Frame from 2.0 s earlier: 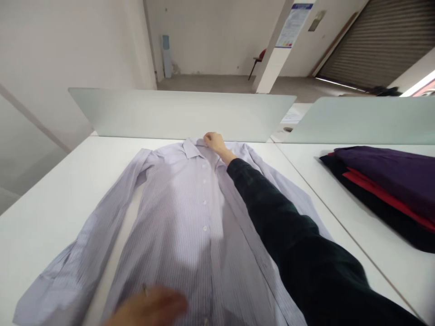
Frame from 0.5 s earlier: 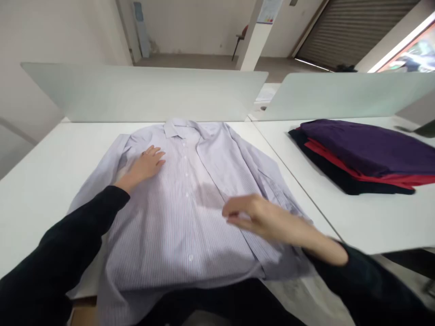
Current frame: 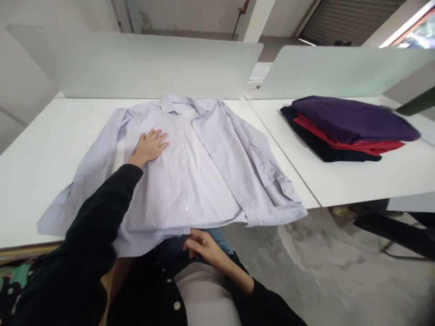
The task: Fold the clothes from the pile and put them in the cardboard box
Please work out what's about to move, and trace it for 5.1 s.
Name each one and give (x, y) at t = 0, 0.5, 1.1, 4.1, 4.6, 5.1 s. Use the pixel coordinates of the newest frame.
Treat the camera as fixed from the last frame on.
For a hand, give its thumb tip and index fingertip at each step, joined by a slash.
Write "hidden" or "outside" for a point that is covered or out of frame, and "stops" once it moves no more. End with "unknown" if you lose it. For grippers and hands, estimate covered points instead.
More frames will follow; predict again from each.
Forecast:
lavender striped button-up shirt: (185, 168) (189, 163) (195, 166) hidden (186, 166) (186, 169)
right hand: (184, 244)/(185, 246) (225, 240)/(221, 237) (239, 229)/(237, 226) (199, 127)/(192, 127) (185, 106)/(182, 110) (179, 110)/(179, 112)

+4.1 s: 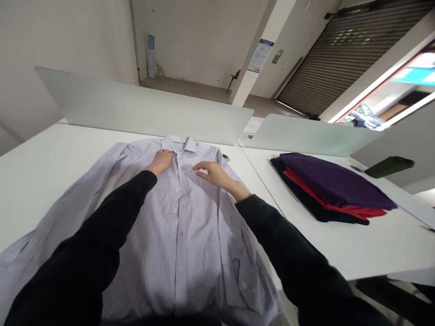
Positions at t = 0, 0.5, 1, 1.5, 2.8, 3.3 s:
lavender striped button-up shirt: hidden (180, 213) (179, 215) (174, 215) (175, 213) (174, 221)
right hand: (198, 173)/(191, 171) (186, 147)/(182, 150) (180, 149)/(179, 150) (181, 147)/(180, 149) (205, 186)/(201, 188) (247, 249)/(251, 254)

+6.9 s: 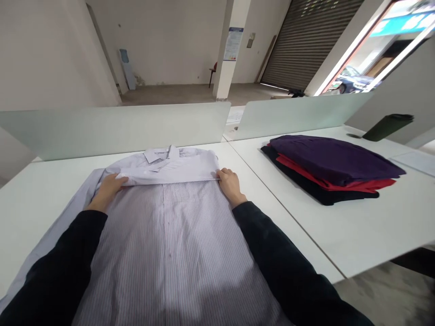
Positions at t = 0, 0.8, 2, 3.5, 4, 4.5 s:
lavender striped button-up shirt: (169, 235) (181, 227) (171, 226) (172, 248) (174, 235) (170, 247)
left hand: (129, 178)/(128, 178) (205, 151)/(202, 154) (158, 180)/(159, 173) outside unknown
right hand: (223, 177)/(216, 178) (218, 179)/(214, 181) (213, 183)/(208, 180) (213, 184)/(208, 182) (213, 184)/(208, 181) (212, 165)/(207, 166)

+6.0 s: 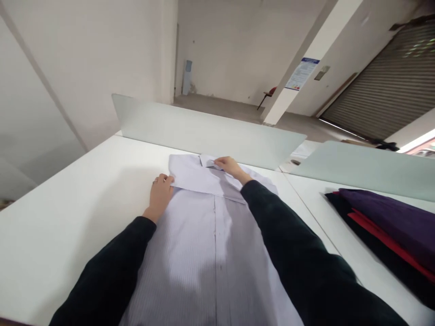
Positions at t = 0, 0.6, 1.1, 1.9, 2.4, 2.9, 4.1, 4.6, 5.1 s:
lavender striped button-up shirt: (213, 235) (209, 231) (214, 234) (213, 233) (211, 233) (210, 233) (220, 247) (220, 246) (230, 262)
left hand: (169, 186)/(173, 183) (165, 188)/(172, 188) (166, 188)/(171, 187) (170, 177)/(170, 175) (181, 166)/(178, 162) (180, 167)/(176, 161) outside outside outside
right hand: (216, 163)/(216, 165) (177, 155)/(179, 159) (218, 169)/(220, 171) (256, 182)/(258, 183) (274, 174)/(273, 174) (274, 182)/(276, 175) outside outside outside

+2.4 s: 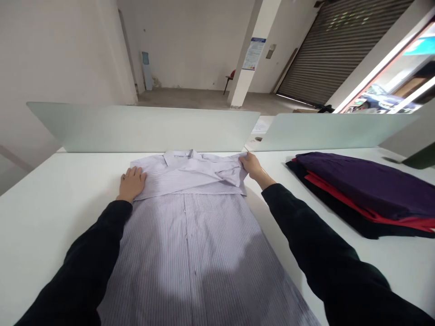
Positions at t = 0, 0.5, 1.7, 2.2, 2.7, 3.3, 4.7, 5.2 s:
lavender striped button-up shirt: (190, 234) (190, 234) (193, 251) (194, 250) (206, 263) (208, 266) (211, 269) (214, 279)
left hand: (144, 173)/(142, 169) (143, 174)/(139, 168) outside outside outside outside outside unknown
right hand: (238, 158)/(238, 157) (240, 165)/(241, 158) outside outside outside outside outside outside

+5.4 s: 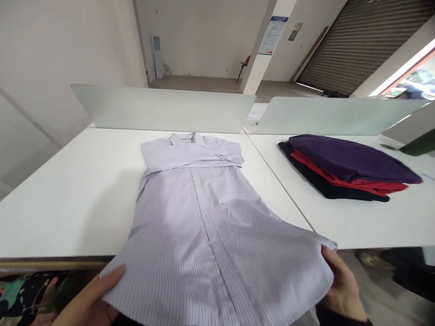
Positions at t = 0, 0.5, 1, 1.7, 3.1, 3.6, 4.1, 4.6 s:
lavender striped button-up shirt: (201, 199) (197, 165) (191, 165) (191, 162) (197, 193) stops

